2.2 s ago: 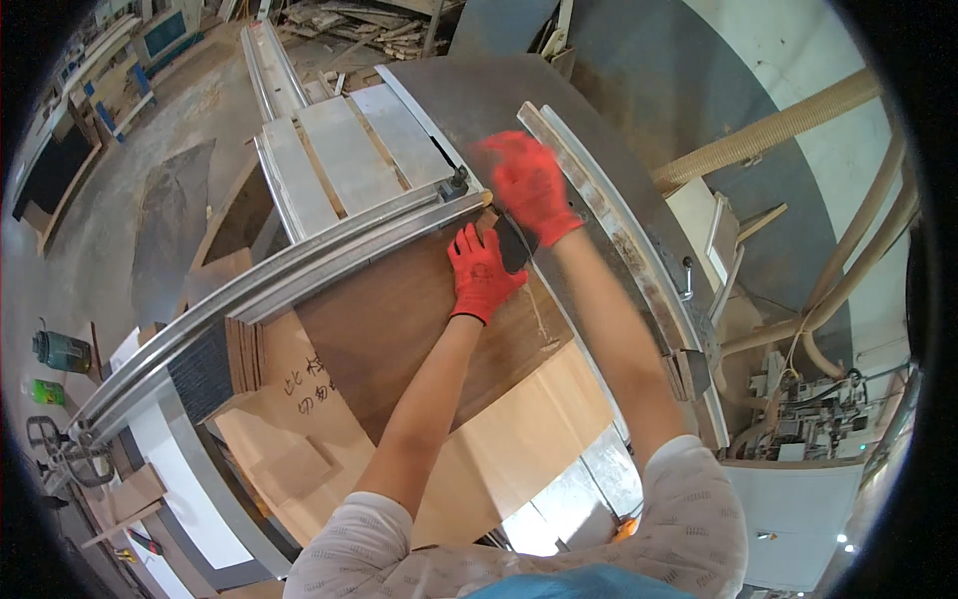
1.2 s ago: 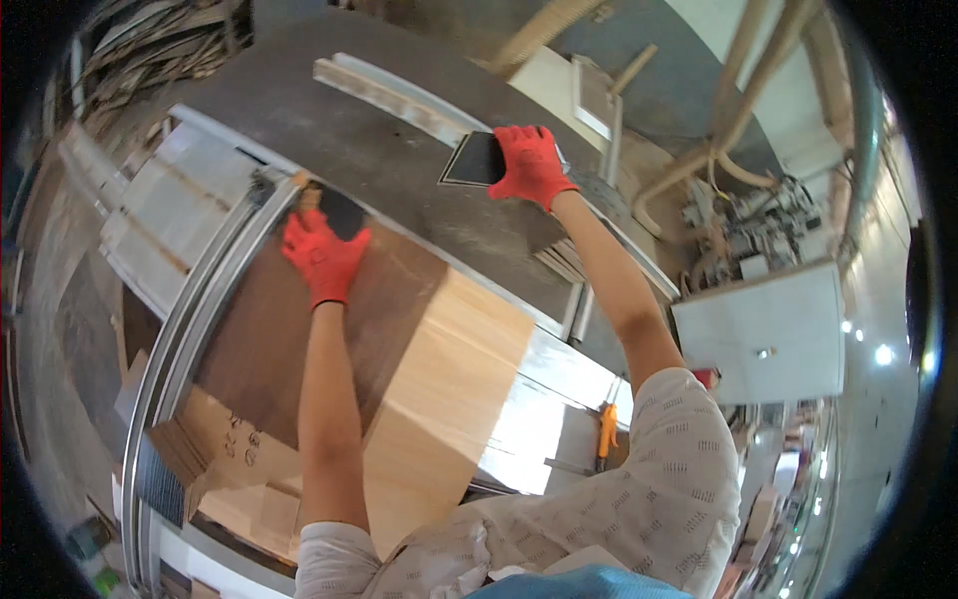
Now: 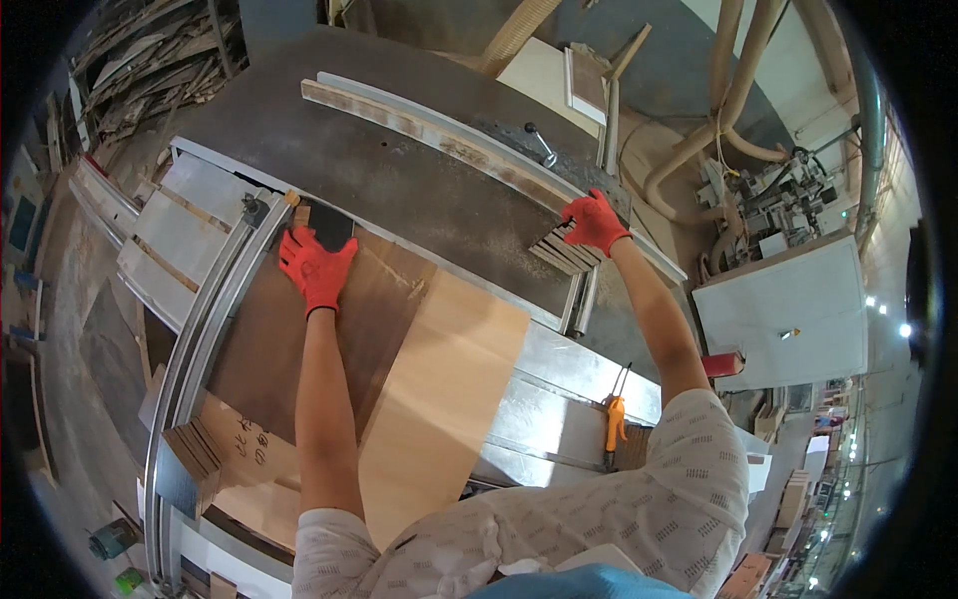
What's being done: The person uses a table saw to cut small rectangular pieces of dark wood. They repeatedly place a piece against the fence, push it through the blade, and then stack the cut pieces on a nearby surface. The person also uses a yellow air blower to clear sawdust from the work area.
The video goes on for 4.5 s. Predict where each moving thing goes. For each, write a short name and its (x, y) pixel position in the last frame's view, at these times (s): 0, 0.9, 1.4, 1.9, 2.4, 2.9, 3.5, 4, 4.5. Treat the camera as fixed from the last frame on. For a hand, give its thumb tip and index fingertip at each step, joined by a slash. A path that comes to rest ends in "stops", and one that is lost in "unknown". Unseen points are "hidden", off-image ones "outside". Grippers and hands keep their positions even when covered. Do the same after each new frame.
small dark wood offcut: (579, 222) (601, 236) stops
dark wood piece: (329, 226) (329, 224) (334, 226) (355, 249) (386, 269) (451, 312) (209, 556) (210, 511) (209, 510)
sliding saw table with fence and wooden jig: (307, 344) (318, 347) (322, 344) (332, 365) (368, 411) (381, 408) stops
left hand: (354, 242)/(312, 227) (204, 307)/(186, 317) (205, 307)/(187, 313) (219, 323)/(197, 325) (375, 309)/(319, 290) (466, 338)/(427, 320) (243, 567)/(202, 571) (229, 537)/(198, 517) (236, 536)/(184, 502)
right hand: (567, 244)/(564, 219) (323, 283)/(323, 241) (330, 286)/(330, 238) (362, 317)/(358, 273) (519, 446)/(518, 436) (522, 441)/(524, 431) (522, 435)/(522, 426) (537, 438)/(537, 425) (686, 430)/(700, 423)

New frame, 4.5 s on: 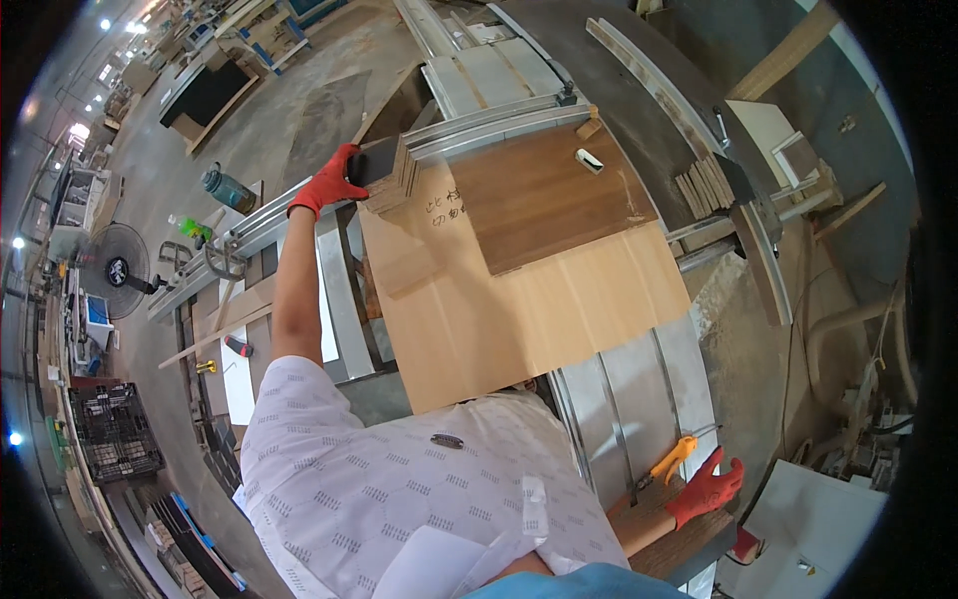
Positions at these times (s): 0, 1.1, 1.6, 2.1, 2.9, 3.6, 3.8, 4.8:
dark wood piece: hidden (705, 536) (745, 411) (608, 202) (611, 133) (614, 129) (596, 103) (600, 116)
sliding saw table with fence and wooden jig: (545, 199) (545, 199) (545, 199) (545, 199) (545, 199) (545, 199) (545, 199) (520, 165)
left hand: (365, 194)/(360, 149) (481, 257)/(502, 210) (591, 415)/(634, 348) (574, 213)/(573, 187) (610, 160)/(576, 122) (612, 156)/(588, 114) (595, 149)/(577, 116) (602, 146)/(577, 116)
right hand: (721, 451)/(735, 460) (690, 524)/(696, 551) (719, 403)/(735, 415) (626, 212)/(621, 208) (621, 146)/(628, 154) (611, 150)/(619, 156) (570, 113)/(582, 98) (463, 126)/(473, 103)

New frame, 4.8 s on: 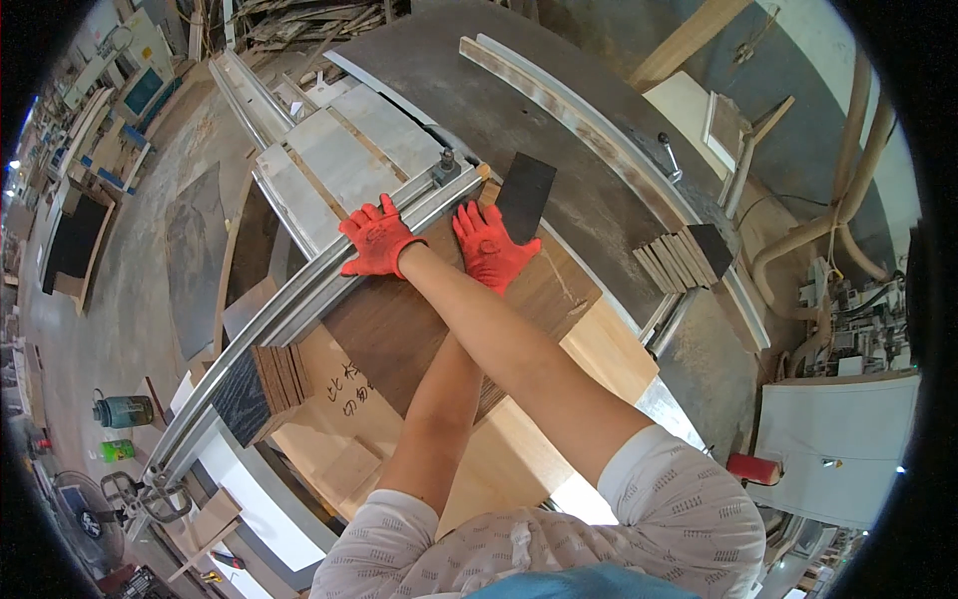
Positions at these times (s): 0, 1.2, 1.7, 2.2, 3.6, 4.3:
dark wood piece: (524, 196) (505, 181) (502, 190) (501, 194) (584, 272) (247, 502)
sliding saw table with fence and wooden jig: (442, 317) (438, 307) (441, 306) (446, 305) (448, 323) (472, 335)
left hand: (534, 239)/(492, 207) (519, 222)/(477, 195) (517, 219)/(478, 194) (524, 220)/(478, 189) (579, 290)/(551, 254) (263, 458)/(214, 444)
right hand: (344, 273)/(345, 226) (342, 262)/(341, 219) (341, 259)/(339, 218) (347, 256)/(345, 216) (588, 432)/(600, 420) (590, 424)/(597, 415)

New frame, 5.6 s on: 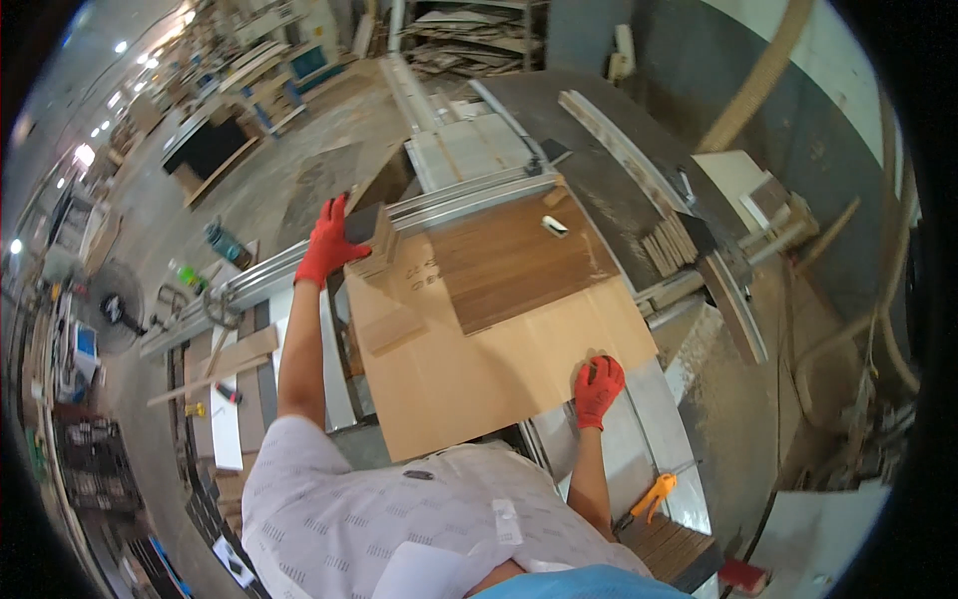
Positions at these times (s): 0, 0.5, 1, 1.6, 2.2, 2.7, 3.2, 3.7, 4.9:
dark wood piece: (700, 568) (700, 568) (702, 573) (723, 521) (564, 425) (544, 402) (547, 396) (550, 428) (552, 441)
left hand: (370, 251)/(349, 196) (475, 400)/(496, 361) (486, 380)/(517, 346) (538, 406)/(559, 366) (546, 403)/(562, 359) (537, 439)/(549, 367) (550, 420)/(555, 359) (545, 416)/(553, 398) (558, 462)/(576, 414)
right hand: (588, 367)/(595, 361) (590, 384)/(601, 376) (676, 560)/(697, 575) (671, 528)/(705, 535) (543, 450)/(562, 422) (525, 435)/(550, 383) (519, 409)/(535, 383) (521, 411)/(532, 385) (526, 409)/(527, 388)

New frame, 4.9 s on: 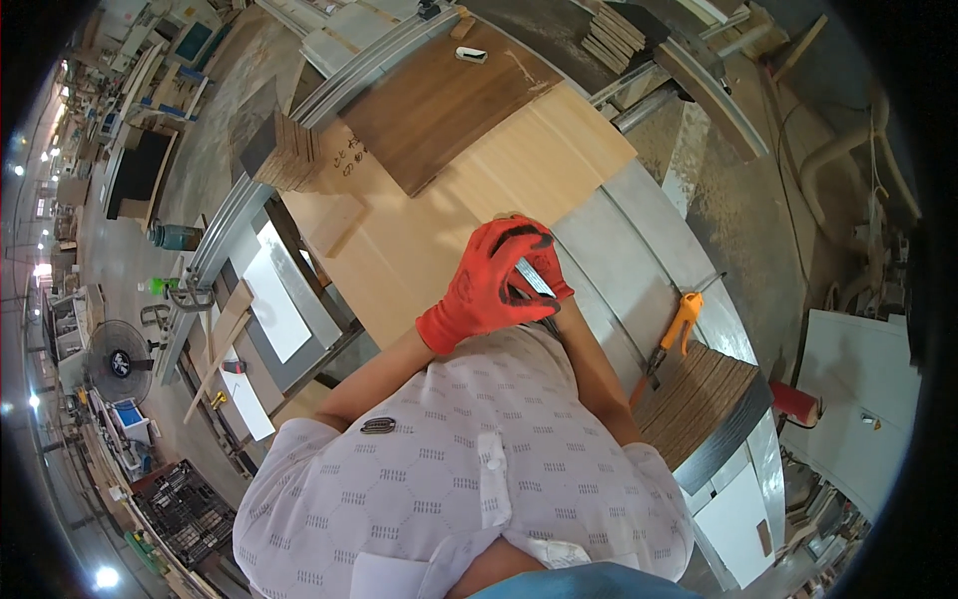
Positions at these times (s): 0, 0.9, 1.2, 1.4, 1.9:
dark wood piece: (533, 280) (522, 141) (544, 46) (524, 42) (506, 33)
left hand: (545, 304)/(541, 238) (505, 199)/(480, 164) (497, 106)/(460, 81) (512, 68)/(464, 45) (514, 54)/(472, 36)
right hand: (503, 254)/(496, 230) (558, 136)/(553, 130) (564, 41)/(558, 46) (535, 36)/(545, 43) (537, 40)/(550, 46)

